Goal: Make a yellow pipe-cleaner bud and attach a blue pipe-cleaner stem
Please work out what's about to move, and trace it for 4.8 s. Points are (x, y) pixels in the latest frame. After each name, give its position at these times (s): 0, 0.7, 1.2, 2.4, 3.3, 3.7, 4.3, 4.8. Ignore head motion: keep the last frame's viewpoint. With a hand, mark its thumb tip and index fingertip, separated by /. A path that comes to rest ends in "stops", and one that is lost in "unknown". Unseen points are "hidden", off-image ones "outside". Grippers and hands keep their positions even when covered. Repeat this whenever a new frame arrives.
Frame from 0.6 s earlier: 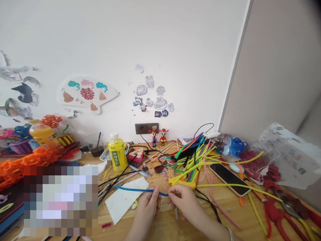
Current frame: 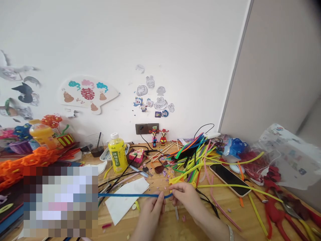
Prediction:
blue pipe cleaner: (133, 195) (131, 204) (132, 208) (130, 215) (135, 218) (141, 218) stops
right hand: (172, 192)/(168, 190) (172, 186)/(169, 188) (175, 181)/(170, 182) (176, 181)/(170, 182) (173, 182)/(175, 198) stops

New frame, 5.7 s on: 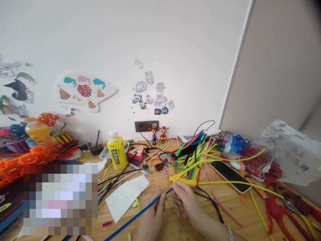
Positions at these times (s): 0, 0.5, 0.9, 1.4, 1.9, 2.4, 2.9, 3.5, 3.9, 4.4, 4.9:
blue pipe cleaner: (134, 218) (132, 218) (129, 218) (126, 220) (119, 204) (116, 212) (115, 211) (119, 199) (120, 197) (123, 192) (123, 190)
left hand: (166, 193)/(166, 207) (165, 193)/(166, 207) (165, 193)/(165, 206) (166, 194)/(165, 208) (164, 187)/(165, 203) (168, 192)/(166, 208) (165, 191)/(164, 207) stops
right hand: (171, 182)/(176, 195) (173, 182)/(176, 195) (174, 182)/(174, 196) (172, 185)/(176, 198) (170, 185)/(173, 197) (169, 186)/(175, 197) (171, 183)/(173, 200) (170, 186)/(171, 201) (170, 188)/(173, 203) (168, 191)/(172, 207) (167, 193)/(170, 198)

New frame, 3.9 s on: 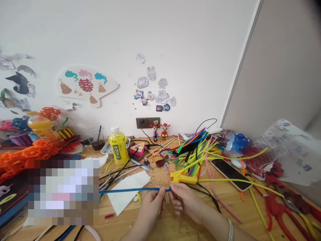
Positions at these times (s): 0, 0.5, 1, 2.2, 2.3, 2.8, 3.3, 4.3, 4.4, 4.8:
blue pipe cleaner: (121, 191) (124, 186) (124, 184) (127, 177) (128, 176) (137, 169) (169, 167) (208, 175) (198, 169) (196, 212)
yellow pipe-cleaner bud with orange tip: (160, 209) (158, 210) (157, 210) hidden hidden hidden hidden (157, 197) (156, 196) hidden
left hand: (167, 186)/(164, 201) (168, 185)/(165, 203) (166, 184)/(163, 203) (165, 182)/(162, 198) (166, 184)/(161, 199) (168, 191)/(166, 202) (172, 202)/(172, 214) (172, 191)/(168, 198) (170, 188)/(166, 199) (163, 183)/(161, 195)
right hand: (171, 183)/(174, 199) (169, 186)/(173, 202) (168, 188)/(171, 194) (167, 190)/(173, 201) (168, 194)/(175, 202) (171, 194)/(175, 200) (168, 187)/(170, 191) (173, 184)/(171, 186) (174, 183)/(172, 185) (172, 195)/(167, 199)

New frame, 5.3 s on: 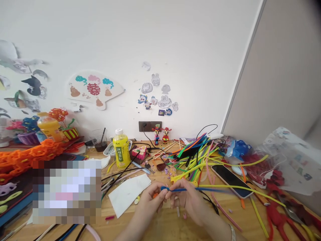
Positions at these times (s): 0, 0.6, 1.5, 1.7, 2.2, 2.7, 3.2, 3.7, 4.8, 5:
blue pipe cleaner: (196, 189) (190, 214) (188, 169) (202, 174) (193, 168) (193, 169) (198, 178) (200, 179) (188, 177) (186, 174)
yellow pipe-cleaner bud with orange tip: hidden hidden (160, 202) (160, 201) (160, 201) (160, 202) (158, 205) (158, 216) stops
left hand: (169, 188)/(167, 191) (168, 185)/(165, 197) (176, 198)/(170, 203) (173, 192)/(171, 200) (174, 193)/(171, 208) (175, 193)/(170, 201) (174, 195)/(169, 206) (173, 193)/(167, 207) (175, 197)/(170, 210) (176, 199)/(170, 211)
right hand: (181, 180)/(173, 193) (170, 197)/(165, 197) (174, 188)/(175, 190) (176, 185)/(177, 188) (174, 188)/(173, 189) (174, 187)/(173, 191) (174, 195)/(165, 196) (170, 199)/(165, 198) (174, 198)/(172, 198) (173, 196)/(173, 199)

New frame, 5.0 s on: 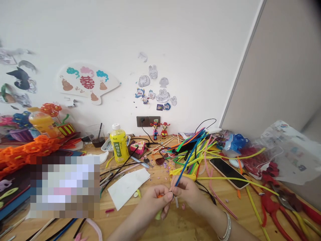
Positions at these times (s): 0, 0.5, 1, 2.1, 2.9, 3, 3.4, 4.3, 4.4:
blue pipe cleaner: (185, 168) (186, 166) (193, 169) (200, 169) (202, 182) (204, 185) (204, 186) (182, 162) (184, 164)
left hand: (175, 192)/(168, 203) (174, 189)/(173, 192) (172, 185)/(167, 194) (172, 187)/(171, 191) (173, 186)/(170, 197) (173, 186)/(171, 199) (172, 186)/(165, 198) (174, 188)/(169, 197) (172, 185)/(168, 196)
right hand: (172, 189)/(172, 191) (173, 181)/(172, 183) (171, 185)/(166, 183) (172, 185)/(172, 185) (168, 196)/(167, 190) (168, 195)/(167, 190) (171, 197)/(163, 188) (170, 186)/(168, 185) (171, 184)/(168, 184)

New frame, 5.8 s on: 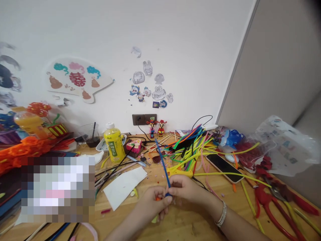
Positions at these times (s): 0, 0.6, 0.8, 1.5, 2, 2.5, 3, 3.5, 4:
blue pipe cleaner: (165, 167) (179, 166) (180, 164) (193, 177) (183, 208) (184, 206) (177, 209) (171, 209) (172, 210)
yellow pipe-cleaner bud with orange tip: (156, 210) (156, 203) (156, 199) (160, 189) (162, 189) (162, 185) stops
left hand: (176, 197)/(169, 204) (174, 196)/(166, 202) (169, 193)/(166, 191) (162, 194)/(164, 172) (162, 194)/(160, 167) (162, 189)/(160, 169) (163, 189)/(160, 169) (162, 188)/(160, 170) (161, 189)/(160, 175)
right hand: (168, 192)/(169, 194) (167, 194)/(165, 194) (170, 179)/(169, 179) (169, 179)/(166, 178) (172, 188)/(164, 186) (174, 186)/(166, 184) (173, 186)/(163, 180) (170, 186)/(162, 179) (172, 191)/(160, 185)

